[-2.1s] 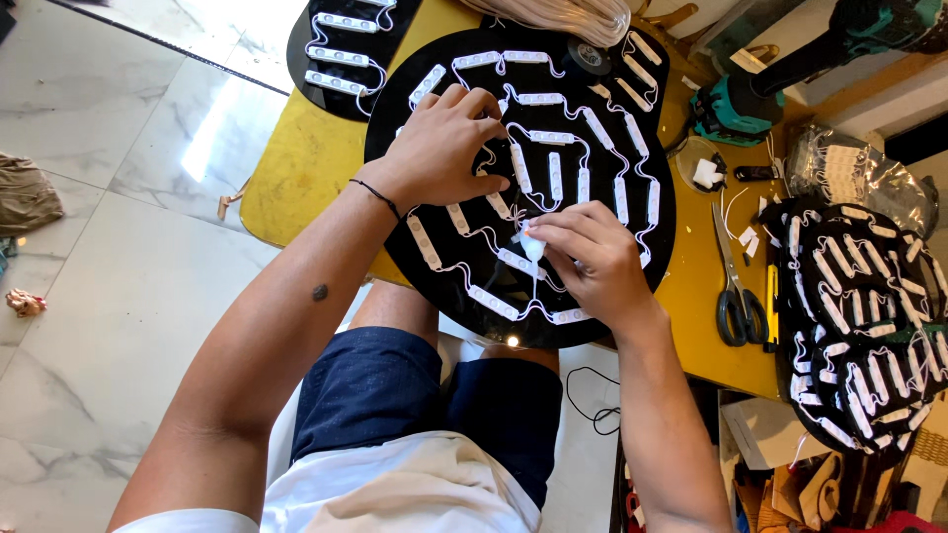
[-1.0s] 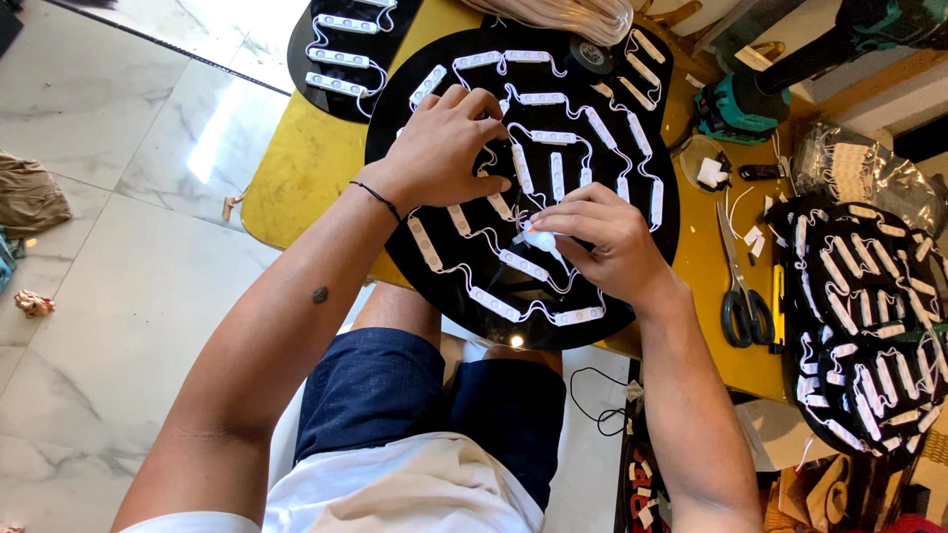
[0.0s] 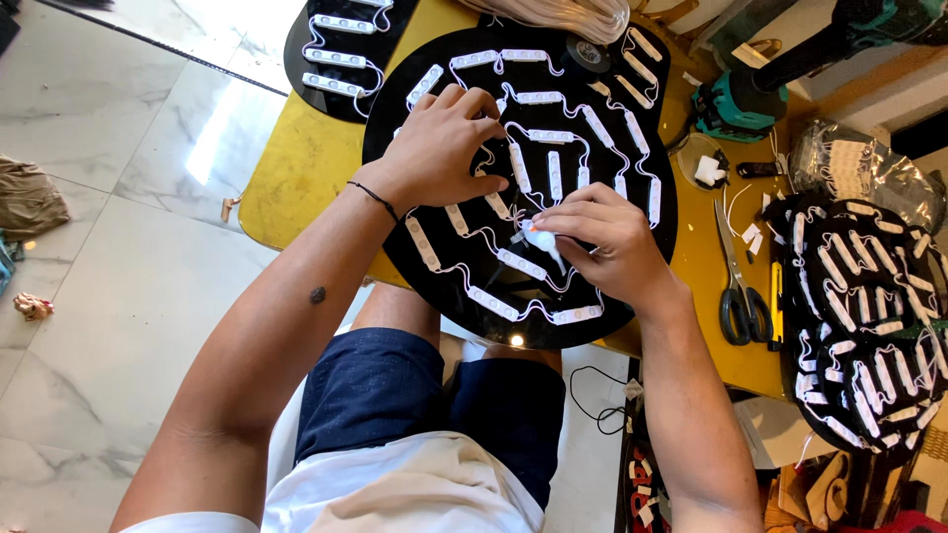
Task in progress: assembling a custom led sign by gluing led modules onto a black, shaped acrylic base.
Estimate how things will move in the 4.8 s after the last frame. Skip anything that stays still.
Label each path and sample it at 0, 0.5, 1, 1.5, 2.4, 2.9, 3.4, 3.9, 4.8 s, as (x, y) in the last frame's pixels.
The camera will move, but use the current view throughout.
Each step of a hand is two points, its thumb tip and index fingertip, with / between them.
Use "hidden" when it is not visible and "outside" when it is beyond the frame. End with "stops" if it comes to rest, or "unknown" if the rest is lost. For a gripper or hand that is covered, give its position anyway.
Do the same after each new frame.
right hand: (549, 231)/(532, 228) (535, 238)/(526, 223) (532, 238)/(527, 225) (540, 240)/(533, 226) (533, 235)/(527, 222) (535, 241)/(533, 224) (543, 242)/(540, 229) (541, 237)/(544, 221) (549, 242)/(551, 225)

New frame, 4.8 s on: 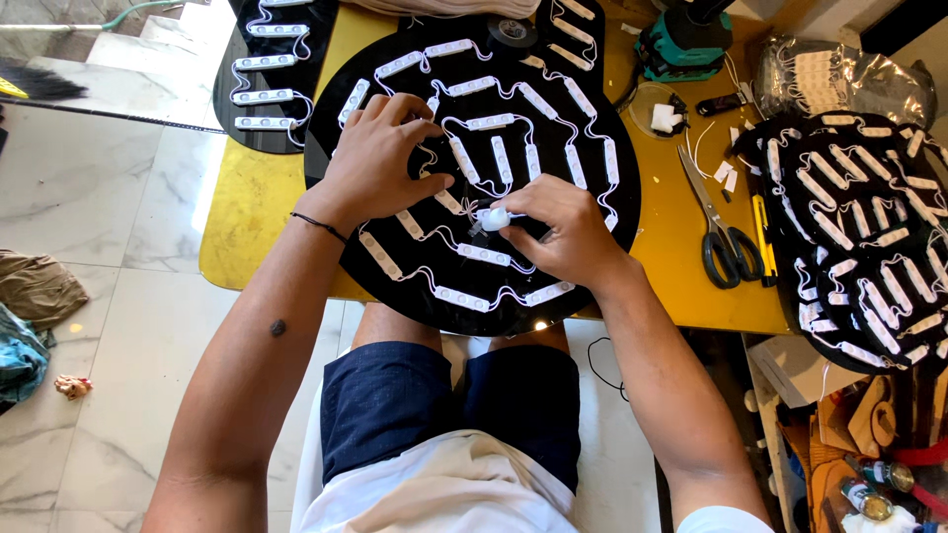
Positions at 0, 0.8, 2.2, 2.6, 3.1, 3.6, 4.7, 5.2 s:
white glue bottle: (495, 219) (682, 208) (699, 212) (700, 216) (705, 218) stops
round black acrylic base with LED modules: (472, 175) (472, 175) (472, 175) (472, 175) (472, 183) (473, 207) stops
black tape roll: (512, 31) (512, 31) (512, 31) (512, 31) (512, 31) (512, 31) (512, 31) (541, 54)
left hand: (450, 183)/(443, 131) (443, 152)/(438, 120) (425, 358)/(427, 347) (388, 336)/(413, 327) (435, 320)/(437, 322) (440, 348)/(443, 328) (536, 110)/(519, 56) (557, 57)/(522, 55)
right hand: (495, 226)/(494, 210) (674, 219)/(686, 211) (688, 228)/(706, 213) (693, 224)/(718, 211) (730, 231)/(756, 210) (729, 233)/(754, 212) (730, 239)/(754, 207) (728, 237)/(746, 211)

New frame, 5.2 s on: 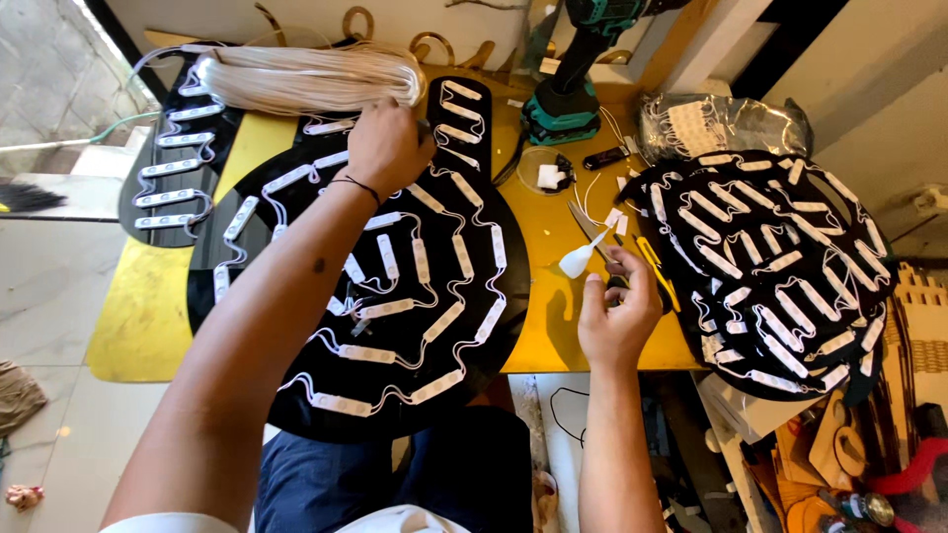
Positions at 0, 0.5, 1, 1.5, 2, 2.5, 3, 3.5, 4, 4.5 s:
white glue bottle: (578, 259) (578, 258) (578, 258) (576, 258) (578, 258) (428, 282) (424, 273) (419, 270) (418, 267) (388, 281)
black tape roll: (422, 132) (478, 92) (475, 87) (472, 83) stops
left hand: (433, 133)/(404, 135) (490, 101)/(467, 99) (493, 92)/(480, 80) (505, 95)/(486, 69) (226, 111)/(212, 84) (160, 132)/(136, 129) (183, 144)/(158, 151) (186, 149)/(155, 148) (246, 185)/(243, 158) (293, 331)/(286, 285)
right hand: (600, 278)/(610, 252) (624, 287)/(630, 252) (620, 281)/(626, 253) (577, 273)/(605, 242) (575, 260)/(575, 246) (415, 296)/(423, 277) (408, 277)/(419, 268) (400, 275)/(415, 266) (401, 273)/(413, 261) (371, 287)/(383, 275)

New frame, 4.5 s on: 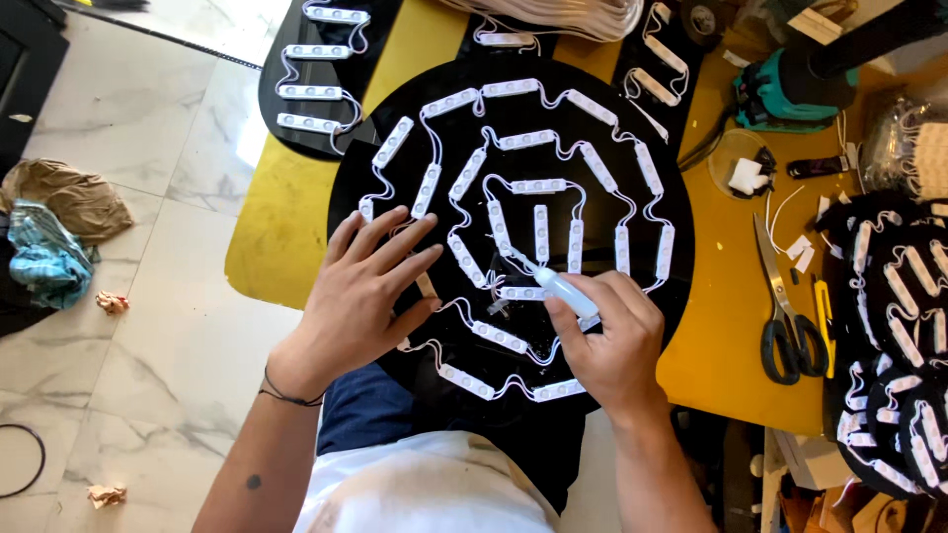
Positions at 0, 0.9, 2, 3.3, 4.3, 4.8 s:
white glue bottle: (566, 292) (591, 279) (592, 279) (639, 307) (624, 301) (663, 311)
left hand: (437, 301)/(442, 251) (439, 302)/(457, 270) stops
right hand: (547, 296)/(557, 279) (580, 271)/(582, 277) (583, 271)/(582, 277) (631, 297)/(626, 305) (611, 296)/(609, 298) (656, 300)/(649, 310)

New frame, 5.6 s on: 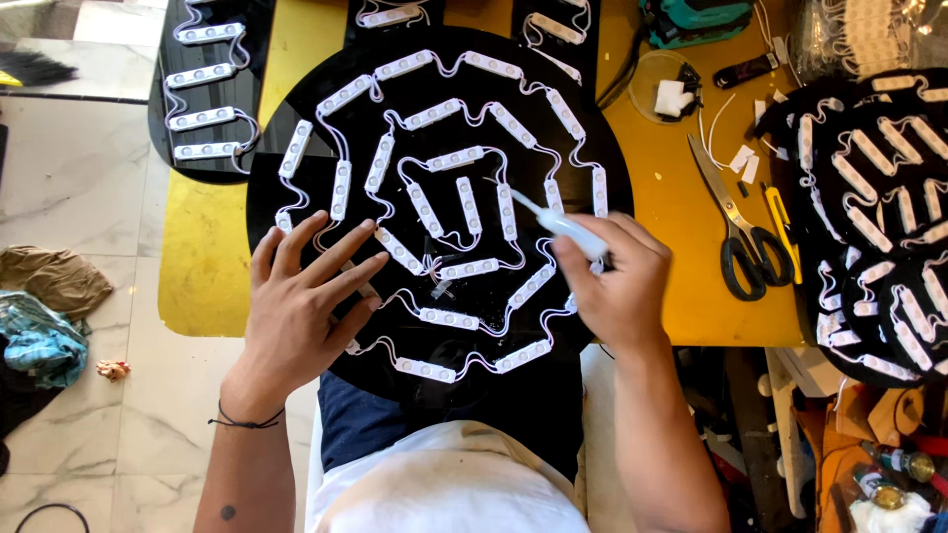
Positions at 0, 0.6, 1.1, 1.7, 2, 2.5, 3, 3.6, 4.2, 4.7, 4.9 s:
white glue bottle: (570, 232) (539, 211) (524, 186) (508, 156) (523, 155) (535, 117) (566, 144) (551, 195) (594, 186) (603, 208) (599, 270)
right hand: (553, 234)/(558, 225) (525, 209)/(534, 209) (506, 184)/(517, 180) (488, 153)/(504, 155) (505, 153)/(520, 156) (518, 118)/(536, 116) (543, 148)/(561, 144) (538, 192)/(555, 182) (582, 178)/(596, 166) (590, 201)/(607, 190) (581, 272)/(602, 255)

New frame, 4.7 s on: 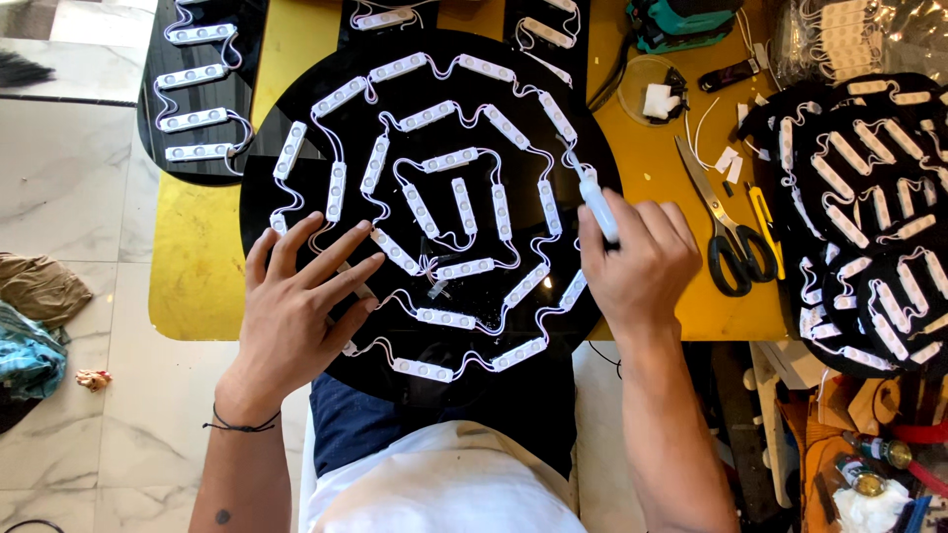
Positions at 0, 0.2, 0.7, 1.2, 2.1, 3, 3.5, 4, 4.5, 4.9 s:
white glue bottle: (597, 207) (594, 268) (572, 291) (569, 292) (552, 301) (576, 278) (662, 284) (664, 221) (637, 215) (644, 210)
right hand: (585, 200)/(600, 190) (577, 270)/(597, 253) (561, 282)/(578, 279) (558, 285)/(574, 275) (554, 299)/(555, 284) (582, 270)/(581, 265) (642, 286)/(660, 268) (653, 228)/(654, 236) (623, 232)/(626, 236) (633, 229)/(632, 229)

